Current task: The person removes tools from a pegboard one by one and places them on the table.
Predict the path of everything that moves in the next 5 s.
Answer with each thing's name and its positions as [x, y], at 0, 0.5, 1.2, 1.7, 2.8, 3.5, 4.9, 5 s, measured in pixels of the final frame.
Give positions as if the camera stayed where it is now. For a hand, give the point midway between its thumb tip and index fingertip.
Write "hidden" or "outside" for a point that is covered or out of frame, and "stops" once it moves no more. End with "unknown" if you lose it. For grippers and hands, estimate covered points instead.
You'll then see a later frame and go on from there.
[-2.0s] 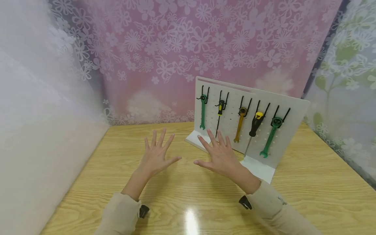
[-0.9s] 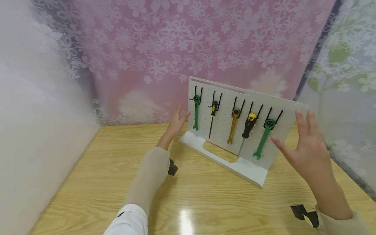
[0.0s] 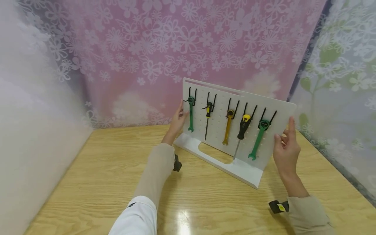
white pegboard tool stand: [229, 130] [229, 130] [225, 128] [222, 127] [218, 127] [207, 128] [185, 128] [184, 128]
green combination wrench: [192, 115] [189, 116] [185, 121] [182, 125] [180, 129] [170, 129] [147, 132] [146, 132]
slim black and yellow screwdriver: [207, 119] [206, 121] [205, 123] [203, 125] [202, 127] [192, 128] [169, 129] [167, 129]
left hand: [189, 105] [185, 109] [179, 114] [175, 119] [172, 125] [162, 125] [140, 128] [138, 128]
right hand: [287, 127] [286, 124] [282, 115] [276, 110] [268, 115] [258, 115] [235, 115] [233, 115]

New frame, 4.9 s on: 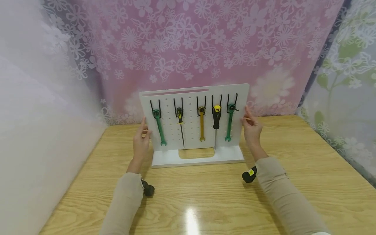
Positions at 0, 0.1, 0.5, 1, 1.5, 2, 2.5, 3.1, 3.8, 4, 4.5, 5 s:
white pegboard tool stand: [197, 125] [195, 125] [190, 125] [185, 125] stops
green combination wrench: [160, 128] [158, 128] [154, 128] [149, 128] [147, 127] [147, 128] [147, 128] [147, 128] [149, 131] [149, 132] [148, 135] [146, 138]
slim black and yellow screwdriver: [181, 125] [179, 125] [174, 125] [169, 126] stops
left hand: [153, 124] [151, 124] [147, 125] [142, 125] [140, 124] [140, 125] [139, 124] [148, 122] [150, 125] [151, 126] [149, 128] [148, 130]
right hand: [247, 112] [246, 112] [241, 113] [236, 114] [234, 114] [235, 116] [208, 128] [166, 134] [157, 143] [157, 146] [156, 150] [155, 154]

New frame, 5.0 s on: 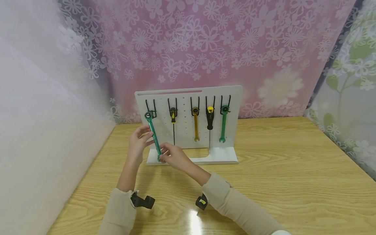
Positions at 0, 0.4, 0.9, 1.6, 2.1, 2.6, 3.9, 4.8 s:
green combination wrench: [154, 136] [153, 137] [161, 137] [189, 141] [207, 146] [225, 149] [249, 153] [250, 160]
left hand: [156, 129] [155, 130] [163, 129] [191, 134] [209, 138] [226, 141] [250, 144] [252, 153]
right hand: [163, 152] [162, 154] [170, 154] [197, 159] [212, 162] [229, 165] [257, 165] [259, 168]

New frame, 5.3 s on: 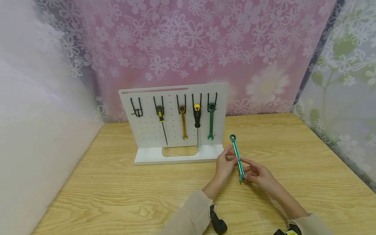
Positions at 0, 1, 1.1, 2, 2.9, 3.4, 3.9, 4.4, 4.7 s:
green combination wrench: [238, 159] [239, 163] [239, 163] [236, 167] stops
left hand: [239, 152] [240, 157] [240, 158] [238, 162] stops
right hand: [246, 166] [248, 171] [247, 171] [245, 173] [243, 174] [242, 175] [242, 175] [245, 171] [246, 168]

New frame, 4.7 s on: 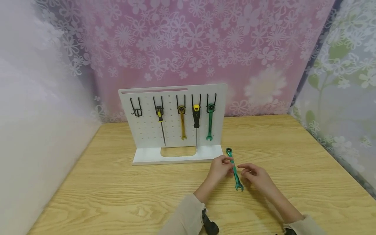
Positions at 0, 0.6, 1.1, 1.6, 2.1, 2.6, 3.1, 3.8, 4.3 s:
left hand: [237, 162] [230, 152] [206, 140] [173, 130] [164, 126] [167, 128] [168, 128] [167, 130] [166, 132]
right hand: [244, 168] [240, 165] [224, 157] [196, 144] [175, 137] [171, 142] [171, 146] [170, 149] [169, 153]

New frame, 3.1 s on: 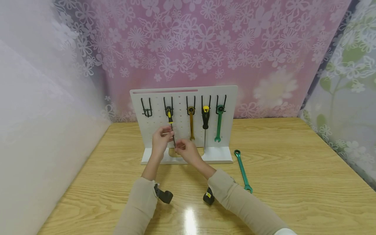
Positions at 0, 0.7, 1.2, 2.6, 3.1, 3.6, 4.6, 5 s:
slim black and yellow screwdriver: [172, 126] [171, 127] [170, 128] [177, 129] [195, 129] [214, 132] [239, 144] [245, 147]
left hand: [177, 129] [176, 130] [176, 132] [182, 132] [199, 132] [218, 134] [243, 147] [249, 149]
right hand: [179, 147] [179, 150] [178, 153] [183, 157] [202, 155] [219, 154] [245, 164] [251, 167]

